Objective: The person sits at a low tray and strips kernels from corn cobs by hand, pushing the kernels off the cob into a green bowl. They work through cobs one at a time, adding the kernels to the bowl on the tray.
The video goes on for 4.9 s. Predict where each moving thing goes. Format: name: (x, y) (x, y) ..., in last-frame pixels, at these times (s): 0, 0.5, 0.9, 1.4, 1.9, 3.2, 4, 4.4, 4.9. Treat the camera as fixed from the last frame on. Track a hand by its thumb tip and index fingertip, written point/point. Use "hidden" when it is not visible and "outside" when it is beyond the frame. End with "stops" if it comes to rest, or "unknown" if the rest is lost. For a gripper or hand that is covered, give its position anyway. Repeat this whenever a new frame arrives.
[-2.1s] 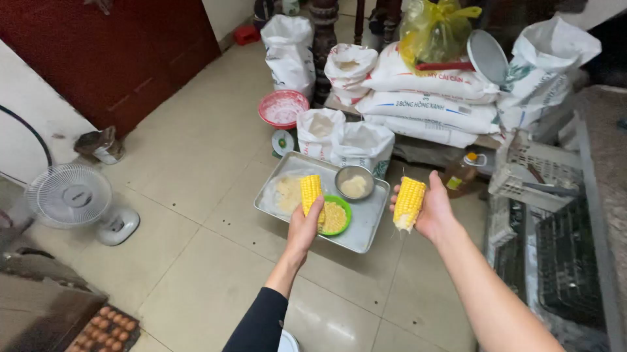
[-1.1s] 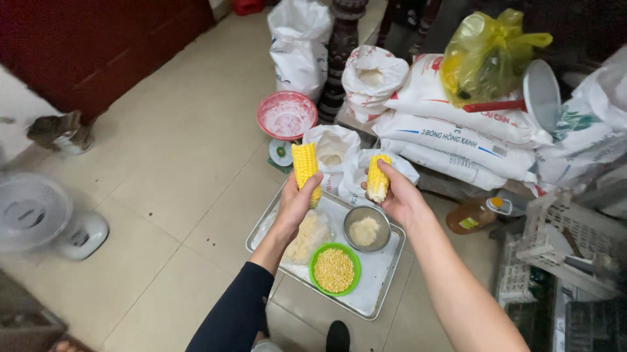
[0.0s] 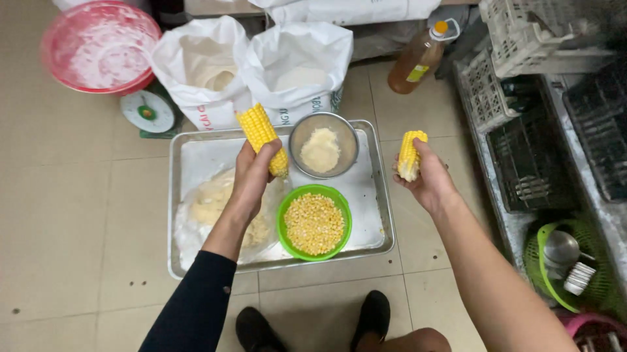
longer yellow corn cob piece: (263, 140) (236, 96) (235, 116) (244, 152) (257, 155) (324, 154) (311, 170) (306, 171) (305, 175)
shorter corn cob piece with pale tip: (410, 154) (366, 146) (368, 157) (338, 165) (324, 158) (295, 136) stops
left hand: (276, 142)/(276, 141) (248, 99)/(251, 99) (247, 116)/(246, 125) (253, 147)/(255, 157) (265, 152)/(267, 159) (269, 172)/(274, 168) (285, 171)/(286, 167) (294, 178)/(292, 178) (288, 174)/(287, 174)
right hand: (417, 140)/(404, 145) (387, 124)/(373, 136) (384, 138)/(371, 152) (351, 158)/(352, 171) (333, 177)/(345, 169) (319, 141)/(321, 139) (305, 180)/(306, 157) (309, 182)/(301, 159) (303, 186)/(297, 163)

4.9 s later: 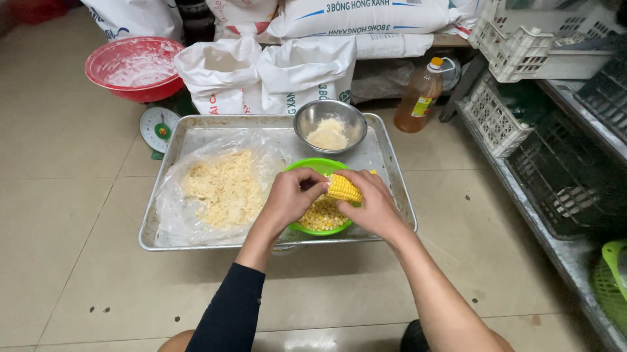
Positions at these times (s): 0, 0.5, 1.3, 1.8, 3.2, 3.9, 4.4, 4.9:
longer yellow corn cob piece: (347, 190) (348, 194) (347, 190) (345, 192) (362, 205) (364, 225) (364, 225) (368, 221)
left hand: (326, 185)/(324, 183) (330, 184)/(329, 182) (334, 196)/(327, 193) (332, 202)/(328, 198) (326, 181)/(329, 179) (336, 188)/(335, 183) (336, 191)/(339, 186) (340, 191)/(344, 185)
right hand: (343, 204)/(339, 172) (343, 205)/(344, 178) (346, 208)/(342, 177) (352, 207)/(340, 179) (350, 192)/(352, 166) (349, 186)/(343, 196) (351, 187)/(345, 190) (351, 189)/(348, 191)

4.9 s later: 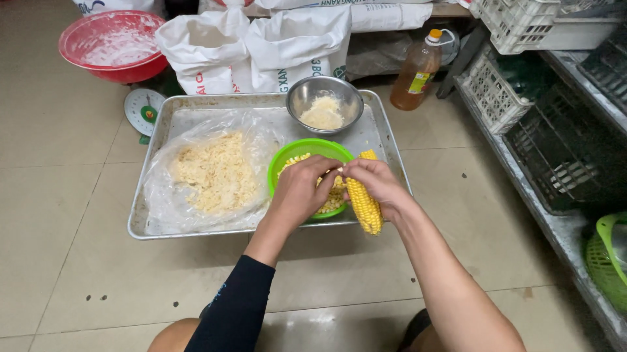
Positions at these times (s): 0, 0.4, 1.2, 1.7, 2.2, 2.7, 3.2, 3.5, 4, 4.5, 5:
longer yellow corn cob piece: (363, 203) (403, 207) (391, 198) (354, 175) (336, 165) (358, 175) stops
left hand: (335, 174)/(338, 166) (378, 177)/(377, 175) (324, 171)/(323, 151) (359, 189)/(337, 153) (343, 174)/(323, 144) (336, 168)/(330, 160) (343, 189)/(338, 176) (342, 185)/(339, 177) (347, 187)/(343, 175) (340, 182)/(340, 175) (340, 170)/(340, 166)
right hand: (346, 170)/(342, 173) (388, 171)/(382, 176) (394, 155)/(381, 168) (382, 146)/(367, 144) (369, 160)/(373, 148) (342, 189)/(353, 156) (350, 196)/(347, 165) (351, 194)/(346, 164) (350, 193)/(348, 163) (351, 194)/(346, 164) (345, 191)/(346, 165)

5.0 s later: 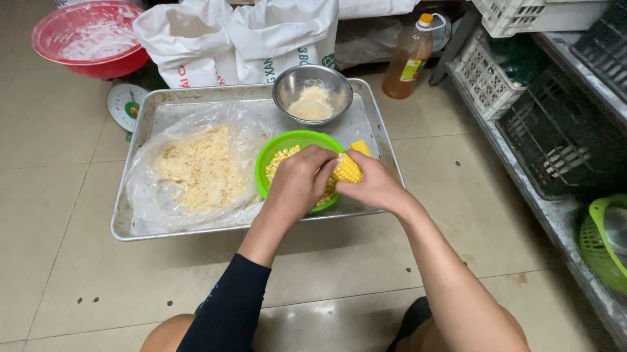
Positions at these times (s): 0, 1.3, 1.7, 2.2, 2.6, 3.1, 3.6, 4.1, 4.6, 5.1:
longer yellow corn cob piece: (350, 170) (350, 162) (351, 161) (349, 159) (353, 156) (346, 162) (348, 163) (349, 163) (347, 169) (345, 168)
left hand: (334, 163)/(334, 158) (331, 161)/(328, 157) (335, 160)/(329, 158) (331, 162)/(329, 162) (321, 153)/(319, 150) (336, 166)/(331, 160) (330, 163)/(330, 158) (337, 171)/(326, 158) (329, 172)/(326, 170) (327, 169)/(324, 167)
right hand: (340, 184)/(340, 157) (340, 173)/(345, 145) (349, 176)/(343, 143) (349, 171)/(339, 142) (344, 172)/(347, 136) (344, 176)/(336, 146) (343, 178)/(337, 146) (345, 178)/(342, 146) (343, 183)/(334, 153) (339, 184)/(341, 151)

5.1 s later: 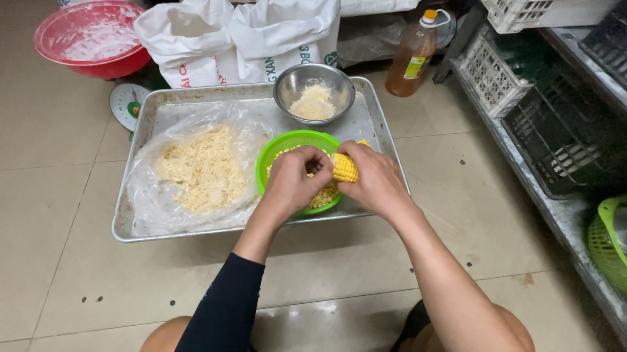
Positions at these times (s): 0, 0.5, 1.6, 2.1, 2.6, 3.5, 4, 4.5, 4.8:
longer yellow corn cob piece: (347, 168) (347, 157) (358, 150) (348, 157) (348, 159) (351, 160) (351, 168) stops
left hand: (328, 170)/(325, 167) (331, 170)/(329, 168) (319, 157)/(311, 162) (337, 166)/(333, 156) (333, 163)/(332, 156) (341, 172)/(334, 152) (334, 174)/(330, 164) (339, 173)/(333, 162) (332, 172)/(330, 163)
right hand: (341, 184)/(342, 152) (355, 172)/(335, 148) (358, 170)/(349, 137) (346, 176)/(341, 144) (345, 176)/(340, 145) (344, 175)/(348, 146) (345, 187)/(345, 153) stops

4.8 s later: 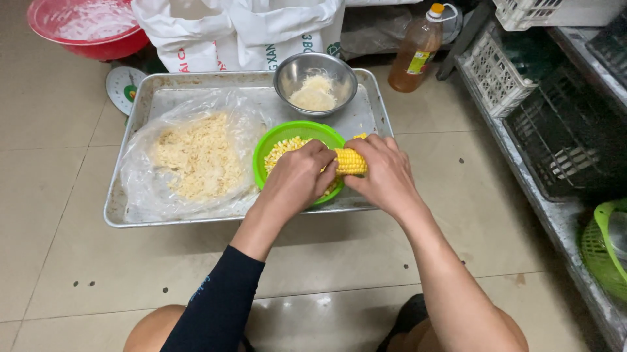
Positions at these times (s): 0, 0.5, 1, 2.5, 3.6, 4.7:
left hand: (335, 166)/(333, 157) (332, 165)/(333, 158) (312, 158)/(319, 147) (316, 152)/(315, 144) (321, 154)/(322, 150) (332, 157)/(325, 156)
right hand: (350, 180)/(348, 149) (351, 181)/(349, 149) (347, 172)/(357, 142) (338, 187)/(348, 154) (339, 185)/(353, 153) (337, 174)/(353, 152)

